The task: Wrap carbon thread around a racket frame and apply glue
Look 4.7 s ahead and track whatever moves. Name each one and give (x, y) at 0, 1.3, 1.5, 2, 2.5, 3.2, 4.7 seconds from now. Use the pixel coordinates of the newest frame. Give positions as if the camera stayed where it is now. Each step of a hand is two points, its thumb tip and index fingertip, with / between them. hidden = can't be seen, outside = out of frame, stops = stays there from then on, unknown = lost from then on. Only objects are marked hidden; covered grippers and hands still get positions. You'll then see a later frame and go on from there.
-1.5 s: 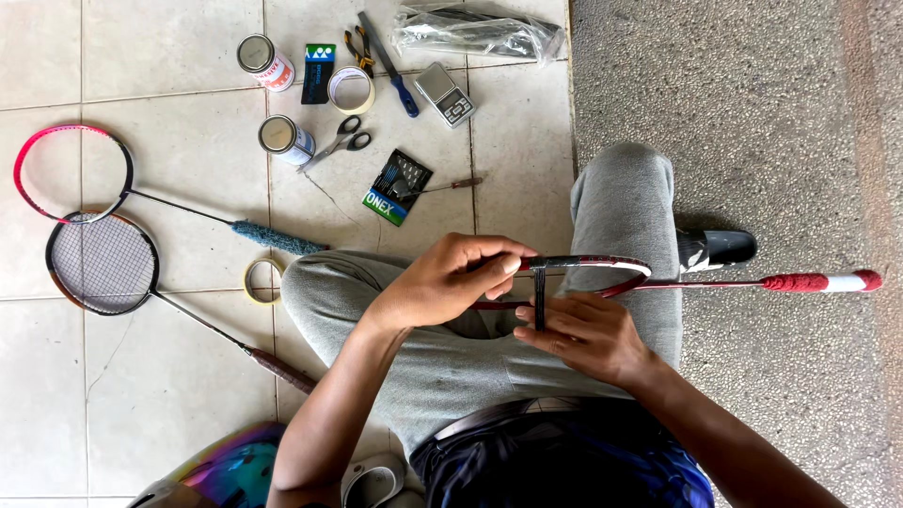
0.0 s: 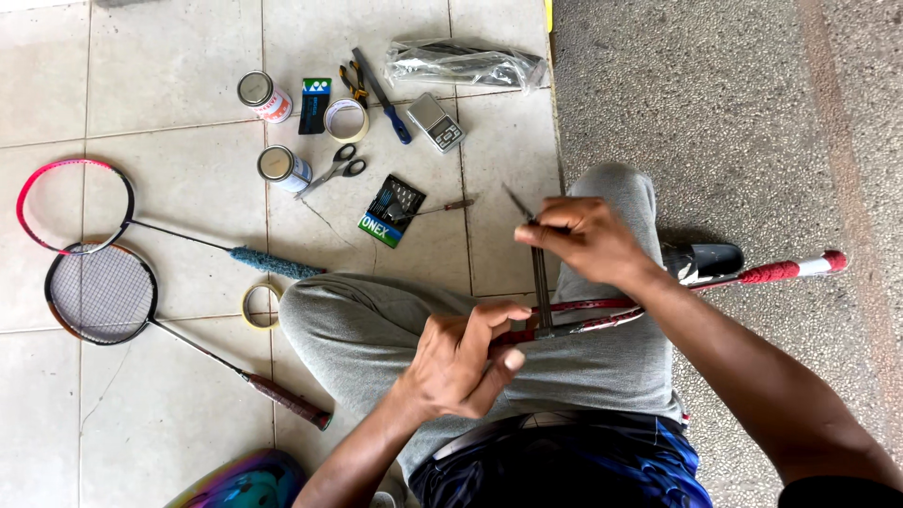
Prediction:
red badminton racket with red and white grip: (635, 303) (616, 303) (618, 295) (616, 291) (614, 291) (607, 294) (605, 320)
black carbon fiber strip: (538, 268) (534, 269) (531, 317) (529, 311) (537, 348) (535, 245) (533, 306)
left hand: (515, 353)/(519, 310) (502, 326)/(531, 317) (500, 309)/(528, 302) (505, 294)/(533, 288) (499, 286)/(522, 284) (499, 315)/(516, 300) (512, 346)/(516, 325)
right hand: (520, 237)/(547, 251) (579, 222)/(585, 155) (613, 304)/(641, 196) (541, 292)/(538, 316) (528, 392)/(547, 384) (522, 209)/(550, 224) (510, 294)/(538, 300)

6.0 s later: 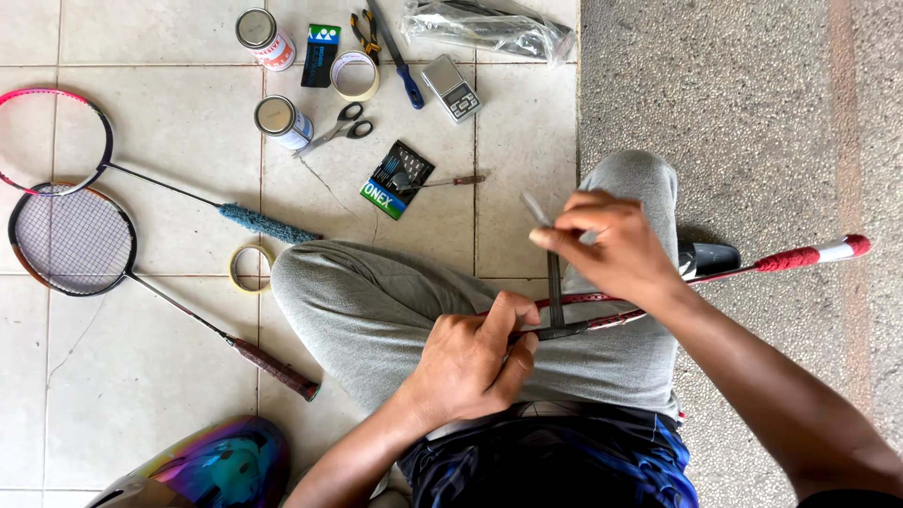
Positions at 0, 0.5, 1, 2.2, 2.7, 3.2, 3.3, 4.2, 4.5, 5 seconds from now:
red badminton racket with red and white grip: (635, 309) (626, 297) (637, 290) (649, 293) (648, 289) (646, 292) (646, 293) (639, 281) (643, 280) (652, 281)
black carbon fiber strip: (553, 268) (583, 246) (576, 302) (532, 268) (533, 265) (534, 256) (534, 253) (559, 299) (536, 276) (543, 272)
left hand: (524, 340)/(527, 321) (550, 345)/(536, 306) (538, 313)/(521, 275) (581, 362)/(551, 297) (576, 362)/(551, 297) (535, 345)/(557, 296) (532, 343)/(559, 296) (508, 248)/(529, 240) (509, 245)/(538, 234) (538, 265)/(543, 236)
right hand: (534, 239)/(545, 244) (558, 233)/(596, 243) (564, 343)/(561, 323) (508, 262)/(539, 268) (507, 251)/(539, 259) (516, 234)/(529, 244) (518, 230)/(531, 242) (570, 382)/(572, 360) (526, 318)/(528, 317) (528, 296)/(532, 298)

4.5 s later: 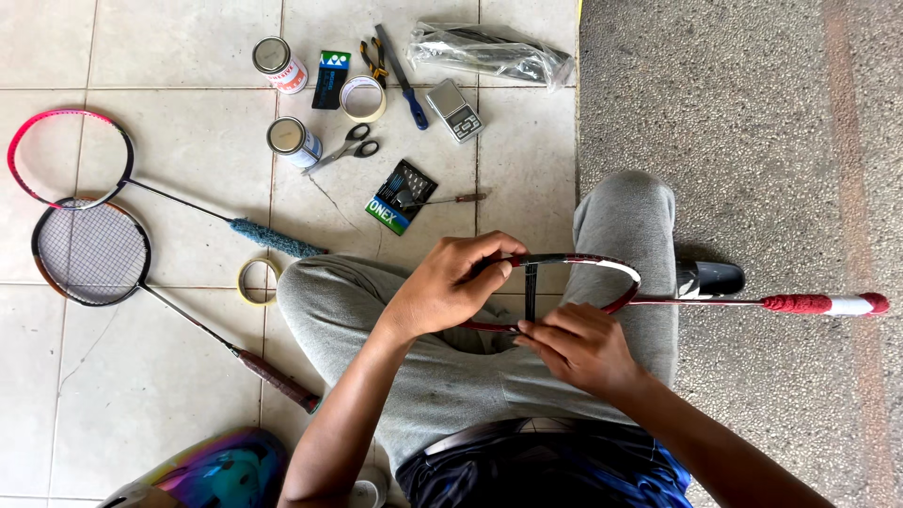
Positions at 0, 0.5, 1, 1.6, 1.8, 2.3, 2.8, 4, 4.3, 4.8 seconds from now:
red badminton racket with red and white grip: (631, 296) (640, 297) (644, 303) (651, 306) (647, 305) (625, 301) (636, 303) (653, 327) stops
black carbon fiber strip: (531, 292) (538, 288) (540, 271) (547, 227) (556, 218) (592, 221) (532, 284) (525, 275) (525, 276) (530, 303)
left hand: (502, 262)/(530, 251) (531, 281)/(536, 253) (514, 292)/(527, 268) (526, 291)/(530, 281) (541, 309)/(530, 290) (516, 311)/(539, 296) (523, 305)/(507, 310) (554, 356)/(545, 338) (556, 356)/(550, 338) (557, 360)/(561, 342)
right hand: (520, 332)/(522, 331) (523, 311)/(527, 314) (674, 267)/(626, 270) (538, 179)/(533, 179) (546, 187)/(546, 190) (569, 262)/(572, 255) (545, 333)/(537, 331) (503, 249)/(522, 252) (501, 256)/(523, 257) (508, 294)/(527, 296)

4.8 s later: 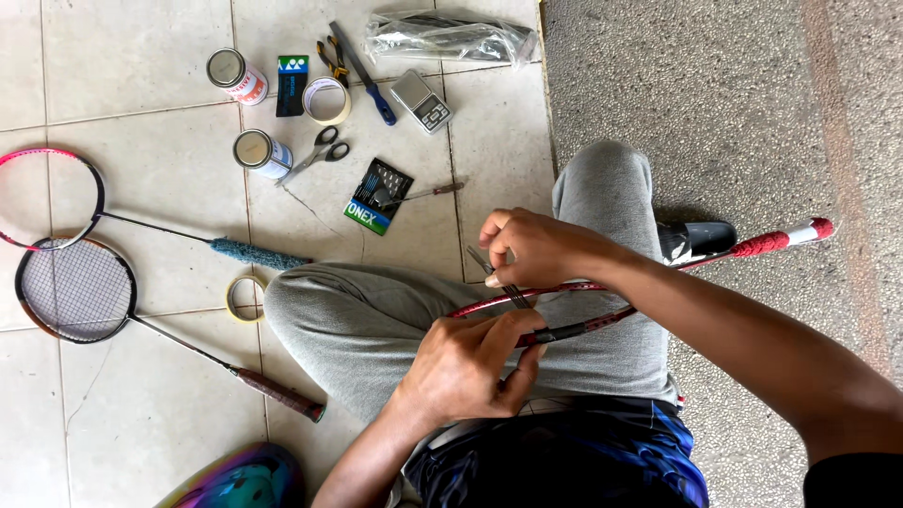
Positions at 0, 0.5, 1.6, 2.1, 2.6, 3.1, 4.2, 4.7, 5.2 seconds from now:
red badminton racket with red and white grip: (628, 306) (622, 268) (614, 277) (614, 272) (611, 281) (621, 296) (617, 291) (621, 274) (616, 274)
black carbon fiber strip: (511, 289) (523, 266) (519, 253) (519, 324) (542, 224) (534, 257) (528, 259) (525, 239) (523, 277)
left hand: (535, 346)/(537, 329) (504, 276)/(502, 275) (506, 238)/(516, 245) (505, 235)/(506, 254) (512, 309)/(505, 268) (523, 360)/(523, 316) (511, 326)/(531, 302) (499, 292)/(530, 277) (491, 272)/(518, 265)
right hand: (488, 283)/(508, 283) (564, 316)/(543, 311) (512, 254)/(487, 270) (515, 321)/(517, 333) (530, 194)/(540, 194) (512, 238)/(547, 249) (509, 247)/(540, 259) (554, 199)/(576, 142) (551, 248)/(538, 207)

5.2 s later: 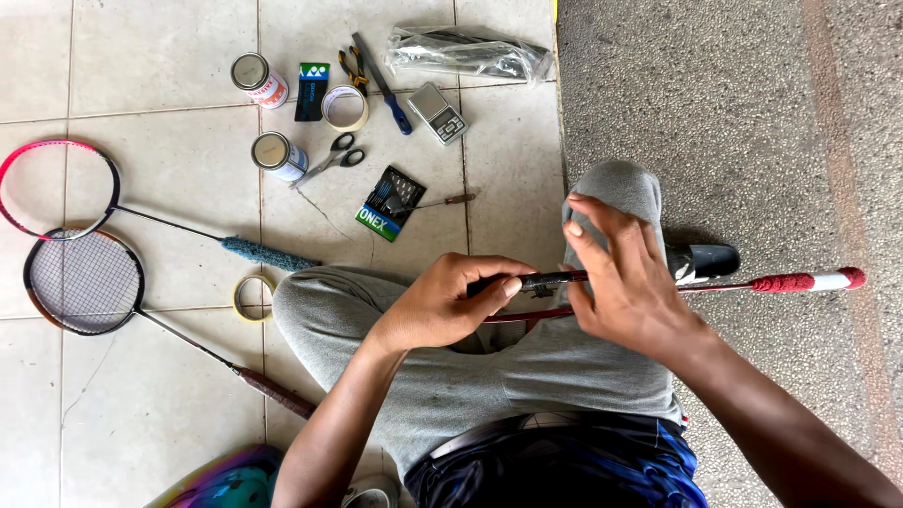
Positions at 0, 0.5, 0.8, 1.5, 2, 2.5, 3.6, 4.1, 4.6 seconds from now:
red badminton racket with red and white grip: (635, 291) (633, 289) (629, 290) (619, 297) (640, 315) (637, 319) (648, 295) (640, 290) (641, 292)
black carbon fiber strip: (542, 289) (545, 310) (561, 352) (552, 259) (550, 303) (545, 303) (551, 299) (549, 321) (553, 301)
left hand: (510, 283)/(537, 277) (513, 286)/(540, 278) (520, 297)/(546, 292) (529, 343)/(529, 273) (547, 408)/(542, 314) (530, 370)/(552, 335) (517, 269)/(557, 289) (512, 273)/(551, 290) (525, 303)/(541, 273)
right hand: (569, 262)/(564, 221) (531, 304)/(536, 312) (538, 364)/(541, 360) (539, 237)/(526, 238) (525, 295)/(578, 302) (522, 302)/(573, 315) (547, 274)/(581, 232) (544, 317)/(543, 336) (572, 322)/(571, 311)

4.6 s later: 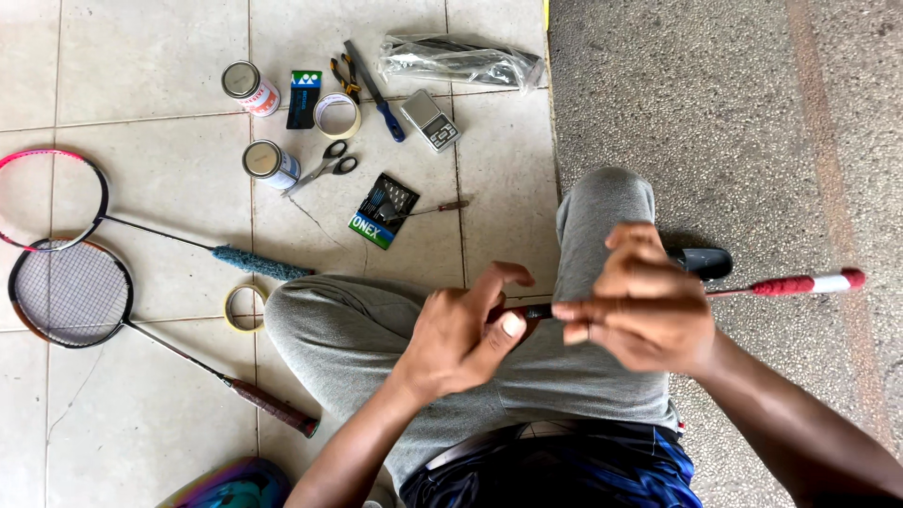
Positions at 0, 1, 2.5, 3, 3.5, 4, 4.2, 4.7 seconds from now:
red badminton racket with red and white grip: (635, 301) (621, 331) (631, 301) (630, 297) (625, 299) stops
black carbon fiber strip: (547, 310) (548, 316) (552, 344) (554, 341) (543, 320) (543, 306) (546, 304) (537, 307)
left hand: (519, 312)/(534, 281) (544, 399)/(551, 320) (497, 281)/(550, 309) (494, 262)/(538, 304) (495, 259)/(536, 288) (485, 245)/(529, 291) (483, 243)/(526, 287) (481, 234)/(524, 269)
right hand: (566, 331)/(565, 320) (532, 308)/(570, 323) (536, 354)/(555, 353) (557, 451)/(571, 405) (569, 295)/(548, 327) (631, 329)/(621, 292) (648, 358)/(692, 318) (628, 315)/(602, 271)

